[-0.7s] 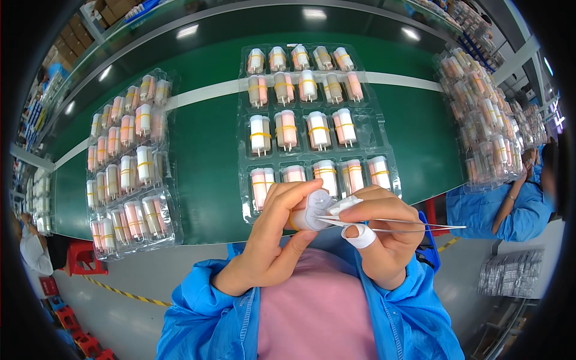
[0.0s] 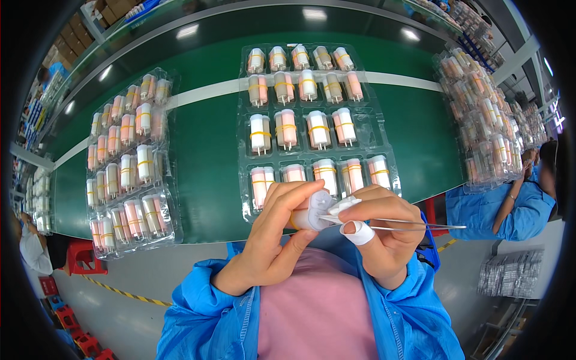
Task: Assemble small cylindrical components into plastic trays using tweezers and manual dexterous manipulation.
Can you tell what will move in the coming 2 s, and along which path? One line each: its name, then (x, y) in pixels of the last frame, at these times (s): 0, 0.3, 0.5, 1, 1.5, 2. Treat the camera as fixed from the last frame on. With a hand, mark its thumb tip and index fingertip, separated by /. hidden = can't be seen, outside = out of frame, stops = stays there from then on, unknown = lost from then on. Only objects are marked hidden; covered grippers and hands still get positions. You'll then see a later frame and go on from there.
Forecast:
metal tweezers: (392, 224) (392, 224) (392, 223) (392, 224) (401, 212) (400, 216)
right hand: (338, 225)/(345, 214) (339, 228)/(345, 212) (341, 228)/(346, 211) (339, 223)/(340, 211) (353, 220)/(355, 205) (350, 220)/(356, 203)

